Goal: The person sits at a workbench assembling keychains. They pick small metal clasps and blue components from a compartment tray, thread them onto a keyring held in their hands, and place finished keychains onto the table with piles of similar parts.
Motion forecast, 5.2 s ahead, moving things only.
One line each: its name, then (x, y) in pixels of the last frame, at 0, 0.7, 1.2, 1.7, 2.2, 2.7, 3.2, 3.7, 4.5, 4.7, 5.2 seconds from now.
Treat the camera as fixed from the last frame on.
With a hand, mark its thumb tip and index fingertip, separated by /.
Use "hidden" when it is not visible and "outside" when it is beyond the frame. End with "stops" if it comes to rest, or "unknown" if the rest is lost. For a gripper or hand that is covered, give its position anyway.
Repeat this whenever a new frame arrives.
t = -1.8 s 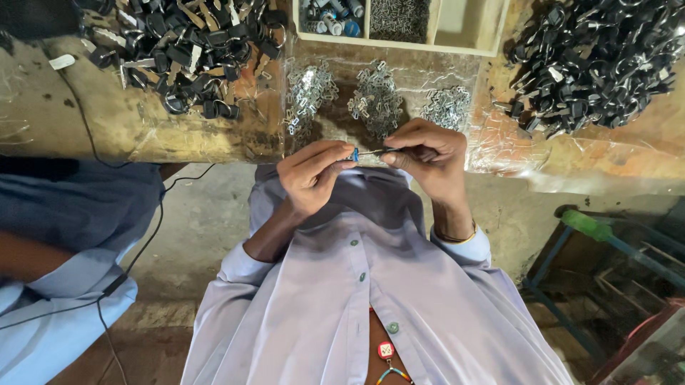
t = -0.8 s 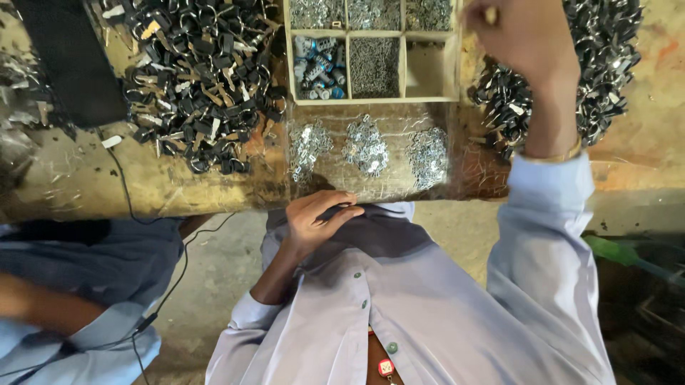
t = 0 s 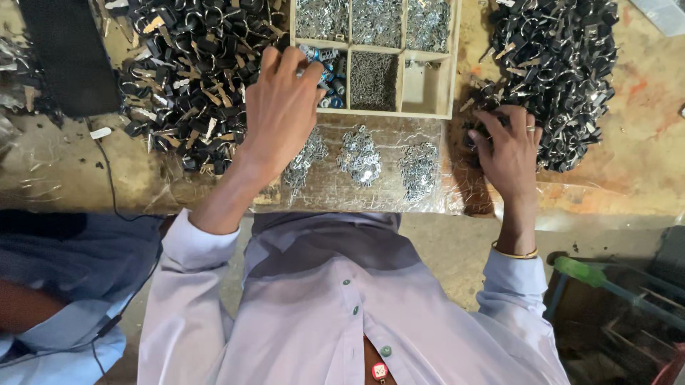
blue-capped lock cylinder: hidden (350, 58) (353, 68) (351, 67) (357, 69) (359, 68) (363, 65) (361, 70) (360, 72) (366, 68) (365, 63)
black-headed keys on a ring: hidden (490, 164) (484, 153) (415, 138) (405, 134) (400, 123) stops
left hand: (321, 91)/(313, 76) (355, 65)/(357, 48) (360, 74)/(358, 57) stops
right hand: (474, 134)/(479, 125) (482, 150)/(491, 159) (499, 137)/(498, 142) (415, 147)/(430, 147) (411, 141)/(409, 129) (385, 92)/(388, 85) (384, 53)/(386, 54) (372, 68)/(369, 61) (371, 70)/(368, 62) (379, 72)/(374, 58) (386, 60)/(393, 55)

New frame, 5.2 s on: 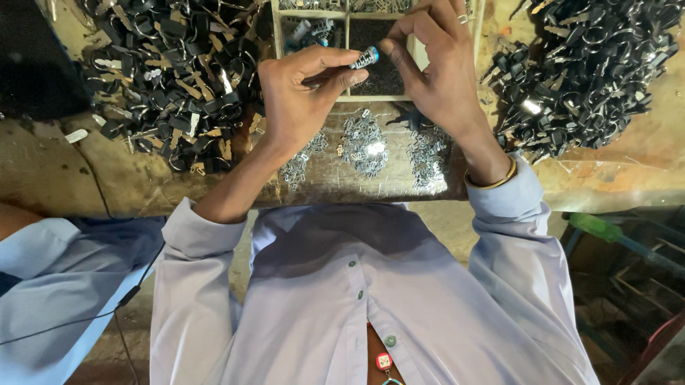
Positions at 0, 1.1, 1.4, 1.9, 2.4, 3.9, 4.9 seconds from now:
right hand: (391, 46)/(400, 42) (372, 68)/(367, 58) (367, 71)/(366, 55) (376, 64)/(374, 54) (373, 71)/(372, 63) (374, 66)/(378, 59) (383, 50)/(383, 49)

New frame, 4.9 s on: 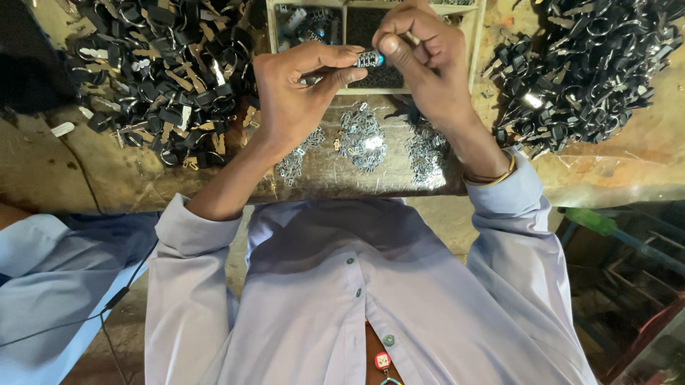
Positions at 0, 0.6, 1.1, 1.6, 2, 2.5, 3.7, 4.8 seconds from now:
blue-capped lock cylinder: (369, 60) (366, 60) (366, 57) (366, 53) (363, 58) (362, 57) (338, 198) (317, 196)
left hand: (354, 66)/(354, 54) (357, 66)/(356, 55) (356, 68)/(355, 55) (355, 64)/(354, 52) (353, 65)/(354, 52) (357, 68)/(348, 56) (333, 207)/(330, 195) (309, 205)/(304, 196)
right hand: (383, 42)/(382, 41) (379, 47)/(372, 50) (378, 50)/(374, 43) (389, 38)/(399, 35) (381, 54)/(372, 40) (419, 119)/(420, 110) (380, 210)/(383, 203) (333, 192)/(336, 170)

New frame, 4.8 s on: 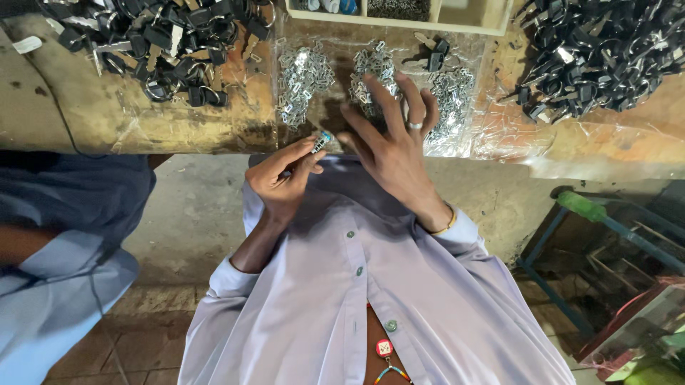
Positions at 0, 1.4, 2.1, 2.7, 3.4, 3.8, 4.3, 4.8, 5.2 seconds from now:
blue-capped lock cylinder: (322, 141) (337, 147) (327, 146) (330, 144) (288, 145) (310, 148) (316, 149) (276, 151) (311, 149)
left hand: (313, 152)/(309, 140) (328, 160)/(327, 148) (316, 155)/(315, 145) (320, 156)/(319, 146) (284, 155)/(277, 147) (303, 157)/(300, 147) (308, 159)/(304, 150) (275, 159)/(265, 152) (305, 158)/(298, 148)
right hand: (341, 137)/(346, 110) (346, 157)/(354, 145) (359, 166)/(354, 160) (340, 153)/(346, 141) (325, 161)/(326, 128) (335, 161)/(334, 156) (327, 159)/(323, 146) (311, 165)/(303, 142) (344, 161)/(343, 155)

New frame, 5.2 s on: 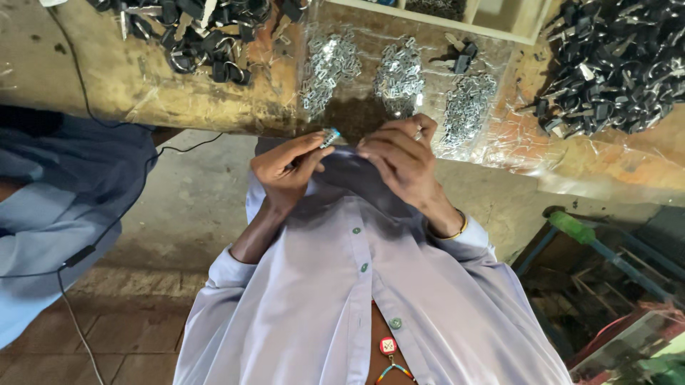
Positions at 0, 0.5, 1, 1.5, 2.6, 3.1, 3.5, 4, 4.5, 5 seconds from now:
blue-capped lock cylinder: (330, 138) (357, 137) (358, 136) (361, 139) (349, 135) (352, 134) (364, 146) (375, 150) (378, 142) (477, 96)
black-headed keys on a ring: (459, 55) (459, 55) (459, 55) (459, 55) (459, 55) (459, 55) (459, 55) (469, 60) (416, 138) hidden
left hand: (323, 146)/(317, 136) (345, 146)/(346, 133) (345, 147)/(346, 135) (347, 150)/(350, 138) (339, 145)/(338, 133) (344, 146)/(340, 134) (353, 157)/(355, 150) (368, 153)/(374, 140) (372, 145)/(375, 132) (382, 161)/(373, 138)
right hand: (362, 154)/(363, 147) (383, 141)/(388, 117) (370, 147)/(371, 127) (367, 151)/(374, 141) (374, 161)/(378, 156) (362, 151)/(367, 140) (360, 162)/(374, 136) (469, 77)/(487, 65) (407, 144)/(414, 134) (495, 107)/(472, 81)

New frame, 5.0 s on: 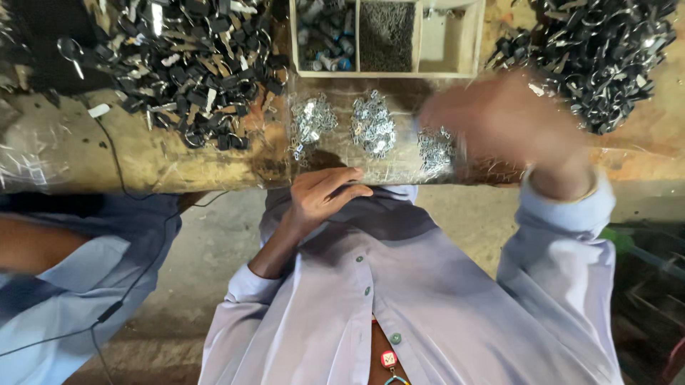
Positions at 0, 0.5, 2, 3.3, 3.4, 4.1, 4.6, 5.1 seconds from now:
black-headed keys on a ring: hidden hidden (451, 100) (417, 87) stops
left hand: (366, 191)/(354, 172) (360, 184)/(351, 165) (335, 15)/outside (375, 26)/outside (375, 25)/outside (375, 30)/(373, 3) (376, 30)/(372, 8) (376, 30)/(373, 10)
right hand: (433, 131)/(408, 115) outside (433, 94)/(453, 93) (401, 40)/(407, 28) (401, 32)/(404, 21) (396, 13)/outside (392, 13)/outside (389, 20)/(385, 11)

